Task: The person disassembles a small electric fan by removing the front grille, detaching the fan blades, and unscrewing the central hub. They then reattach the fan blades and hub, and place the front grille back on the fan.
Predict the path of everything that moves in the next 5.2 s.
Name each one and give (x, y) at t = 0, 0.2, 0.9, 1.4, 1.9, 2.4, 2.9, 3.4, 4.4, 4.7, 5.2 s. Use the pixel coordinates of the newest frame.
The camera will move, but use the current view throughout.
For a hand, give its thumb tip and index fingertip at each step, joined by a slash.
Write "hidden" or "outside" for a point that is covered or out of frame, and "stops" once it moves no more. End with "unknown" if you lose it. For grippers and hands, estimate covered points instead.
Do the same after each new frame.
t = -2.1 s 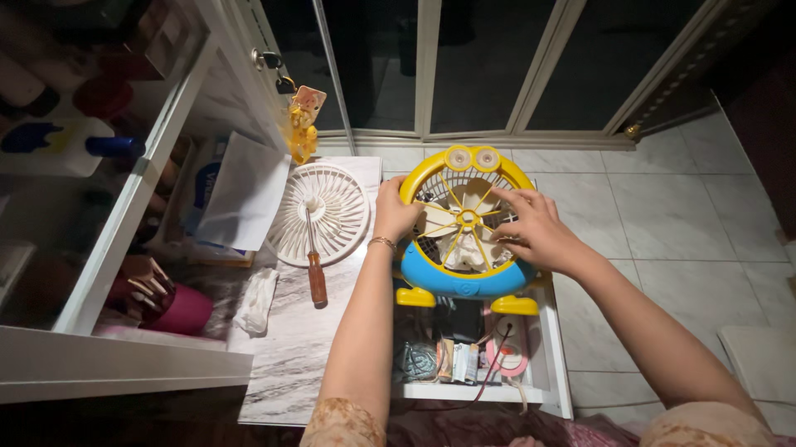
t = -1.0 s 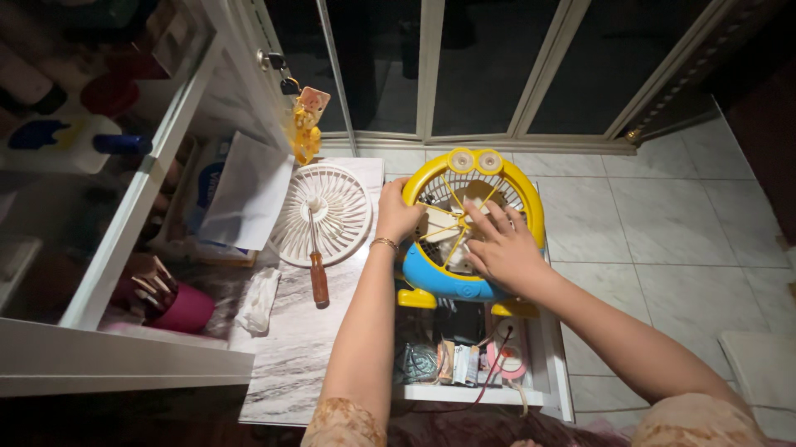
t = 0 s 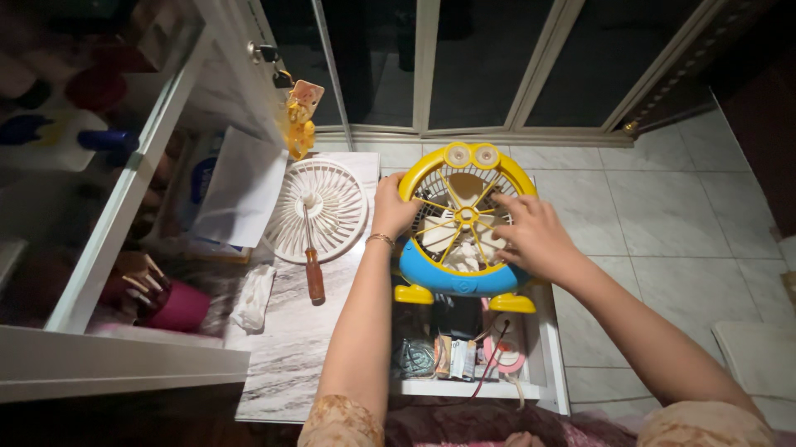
crumpled white wipe: (466, 255) (466, 255) (466, 255) (466, 255) (466, 255) (466, 255) hidden hidden (497, 216) (507, 209) (489, 213)
left hand: (417, 200)/(408, 176) (416, 199)/(407, 177) (418, 200)/(408, 178) (424, 206)/(407, 170) (430, 209)/(405, 167) (456, 206)/(444, 197) (458, 241)/(451, 205) (463, 232)/(453, 194) (473, 238)/(453, 205) (479, 249)/(455, 206) (464, 234)/(454, 209)
right hand: (501, 259)/(499, 240) (490, 259)/(478, 239) (479, 227)/(484, 204) (479, 224)/(476, 197) (479, 223)/(478, 202) (477, 222)/(473, 210) (471, 221)/(469, 210) (490, 247)/(491, 233) (502, 219)/(505, 216) (528, 200)/(518, 195) (486, 216)/(488, 218)

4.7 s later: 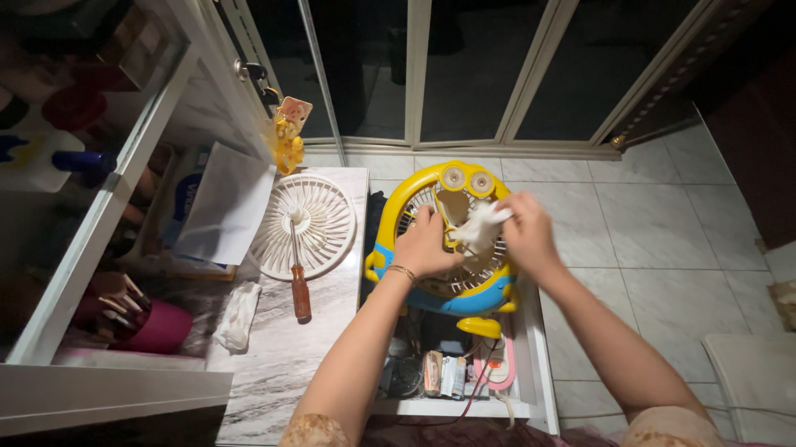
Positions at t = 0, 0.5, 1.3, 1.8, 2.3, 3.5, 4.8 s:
crumpled white wipe: (480, 226) (466, 227) (462, 224) (461, 222) (475, 215) hidden hidden
left hand: (462, 260)/(438, 218) (447, 246)/(437, 221) (443, 232)/(436, 213) (436, 236)/(426, 218) (451, 246)/(427, 217) (443, 257)/(443, 224) (446, 253)/(432, 224)
right hand: (508, 213)/(498, 207) (469, 227)/(471, 229) (464, 226)/(470, 232) (464, 224)/(471, 223) (484, 227)/(479, 222) (485, 226)/(475, 218) (482, 222)/(481, 223)

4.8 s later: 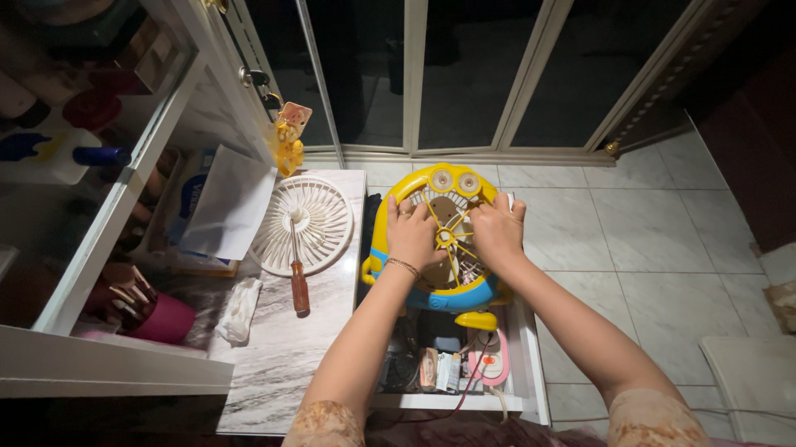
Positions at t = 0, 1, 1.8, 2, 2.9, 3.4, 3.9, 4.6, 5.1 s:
crumpled white wipe: hidden hidden hidden hidden (471, 217) (494, 204) (466, 244) (458, 242) (465, 223)
right hand: (480, 224)/(478, 225) (478, 224)/(476, 225) (476, 219)/(476, 222) (476, 219)/(475, 222) (470, 215)/(476, 205) (512, 198)/(521, 182) (468, 251)/(470, 243) (454, 252)/(454, 255) (458, 269)/(459, 235)

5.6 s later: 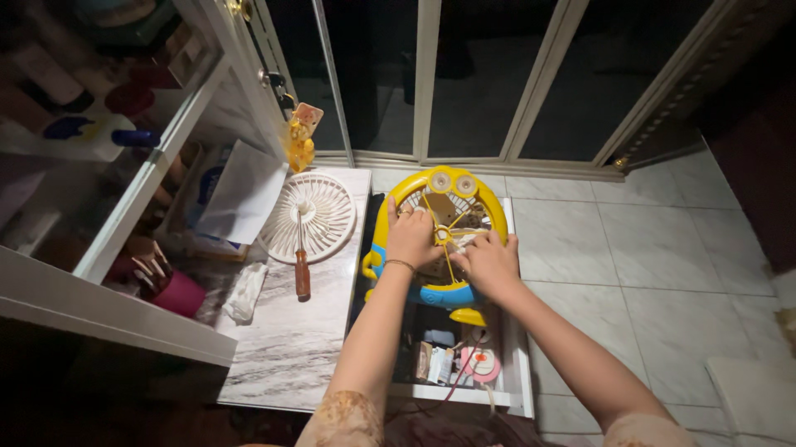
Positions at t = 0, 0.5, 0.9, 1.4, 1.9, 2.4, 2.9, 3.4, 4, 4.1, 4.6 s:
crumpled white wipe: (468, 241) (471, 238) (467, 241) (465, 243) (471, 236) (470, 242) (472, 235) (462, 229) (446, 231) (450, 232) (460, 227)
right hand: (455, 259)/(469, 254) (460, 280)/(460, 265) (455, 272)/(456, 239) (456, 277)/(455, 244) (445, 273)/(461, 239) (470, 261)/(471, 256) (476, 254)/(476, 253) (481, 227)/(473, 219) (451, 232)/(462, 241) (458, 231)/(470, 240) (468, 228)/(472, 234)

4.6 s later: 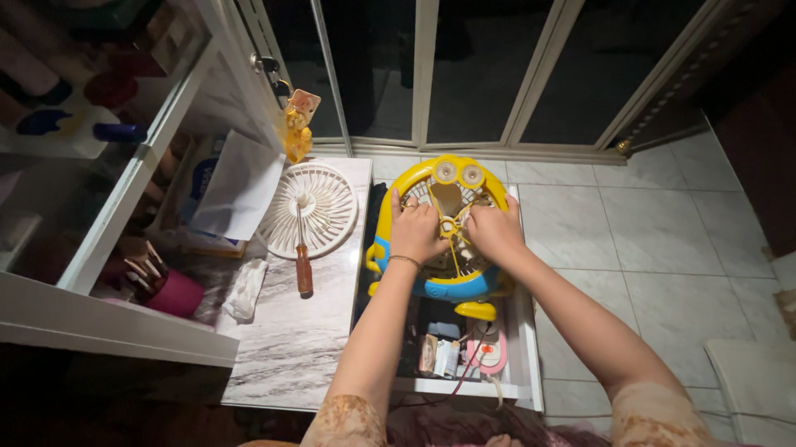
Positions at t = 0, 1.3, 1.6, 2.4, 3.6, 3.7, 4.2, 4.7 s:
crumpled white wipe: (463, 217) (436, 207) (422, 225) (417, 236) (422, 226) (419, 224) (420, 234) (420, 223)
left hand: (452, 235)/(432, 217) (439, 211)/(438, 191) (422, 241)/(422, 233) (446, 262)/(433, 248) (467, 257)/(430, 223) (465, 259)/(427, 233) (455, 252)/(432, 259) (459, 257)/(427, 218)
right hand: (471, 218)/(474, 223) (446, 208)/(446, 204) (453, 232)/(449, 212) (466, 239)/(463, 220) (471, 239)/(470, 227) (470, 235)/(463, 220) (471, 235)/(461, 225) (472, 238)/(463, 227)

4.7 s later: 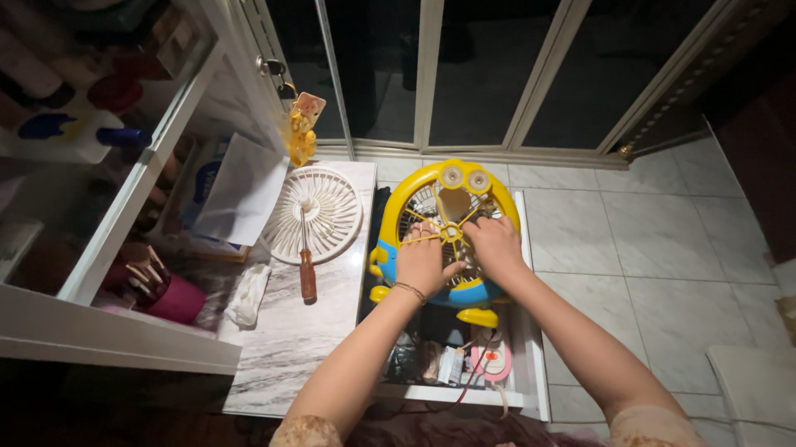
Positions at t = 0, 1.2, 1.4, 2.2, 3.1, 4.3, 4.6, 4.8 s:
left hand: (463, 265)/(430, 225) (434, 253)/(433, 254) (430, 239)/(425, 237) (469, 231)/(427, 231) (458, 234)/(434, 242) (429, 248)/(423, 244) (474, 255)/(449, 250) (472, 236)/(435, 250)

